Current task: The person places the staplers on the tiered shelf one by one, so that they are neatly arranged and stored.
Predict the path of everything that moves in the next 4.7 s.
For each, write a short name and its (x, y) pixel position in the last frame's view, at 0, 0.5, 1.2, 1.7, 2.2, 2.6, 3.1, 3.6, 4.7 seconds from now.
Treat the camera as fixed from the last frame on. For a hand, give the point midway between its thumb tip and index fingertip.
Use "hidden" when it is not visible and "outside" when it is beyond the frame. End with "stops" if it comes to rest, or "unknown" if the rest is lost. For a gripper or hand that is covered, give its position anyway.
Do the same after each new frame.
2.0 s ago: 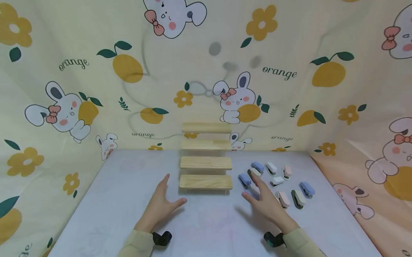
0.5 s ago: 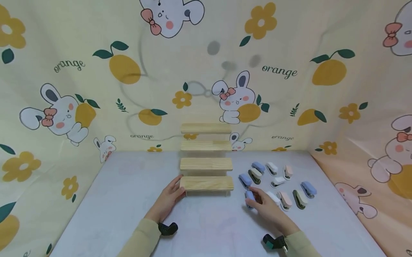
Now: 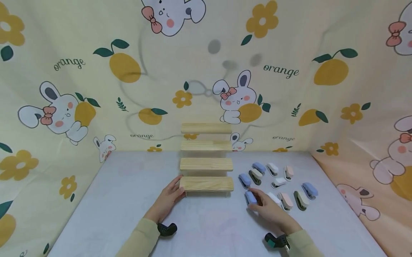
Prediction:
blue mini stapler: (250, 198) (248, 199) (249, 199) (249, 199) (249, 199) (242, 192) (225, 166) (206, 142) (190, 127)
right hand: (252, 195) (250, 196) (250, 197) (250, 197) (249, 196) (243, 190) (227, 164) (208, 141) (192, 127)

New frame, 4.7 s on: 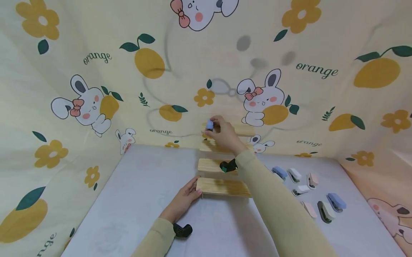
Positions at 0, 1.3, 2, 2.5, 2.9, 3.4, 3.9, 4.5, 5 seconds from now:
right hand: (212, 126) (226, 136) (268, 174) (264, 178) (262, 179) (262, 179) (263, 181) (263, 183) (269, 177)

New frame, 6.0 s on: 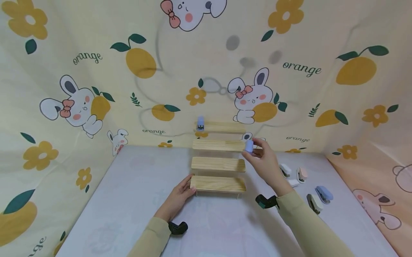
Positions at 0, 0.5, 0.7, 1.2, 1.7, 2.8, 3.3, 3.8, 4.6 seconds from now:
blue mini stapler: (249, 146) (234, 136) (228, 130) (221, 123) stops
right hand: (251, 146) (236, 135) (230, 128) (224, 120) (224, 124) (225, 124) (241, 142) (264, 173) (275, 187)

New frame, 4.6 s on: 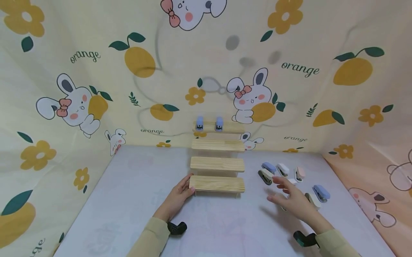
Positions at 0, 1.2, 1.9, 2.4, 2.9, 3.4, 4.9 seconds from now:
white mini stapler: hidden (275, 205) (275, 206) (272, 200) (267, 179) (256, 154) (239, 123)
right hand: (273, 186) (272, 199) (275, 204) (273, 196) (268, 176) (257, 153) (241, 121)

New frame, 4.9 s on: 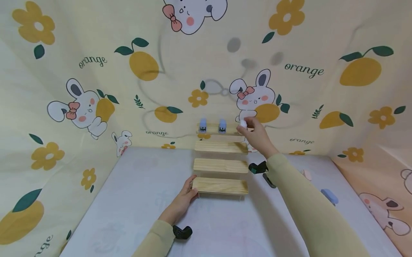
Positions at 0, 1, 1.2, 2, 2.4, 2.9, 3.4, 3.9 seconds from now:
right hand: (244, 123) (250, 134) (254, 143) (270, 169) (273, 173) (274, 176) (277, 178) (276, 174)

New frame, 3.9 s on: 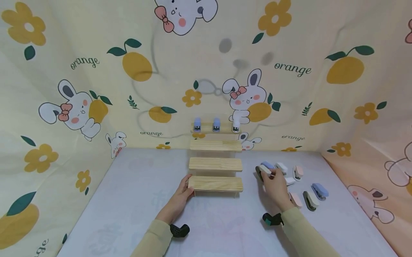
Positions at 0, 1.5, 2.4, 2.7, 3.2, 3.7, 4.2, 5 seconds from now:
green and cream mini stapler: (263, 172) (205, 143) (202, 143) (201, 143) (199, 143) stops
right hand: (270, 171) (210, 142) (206, 142) (205, 143) (201, 143) (200, 142) (202, 143) (256, 174)

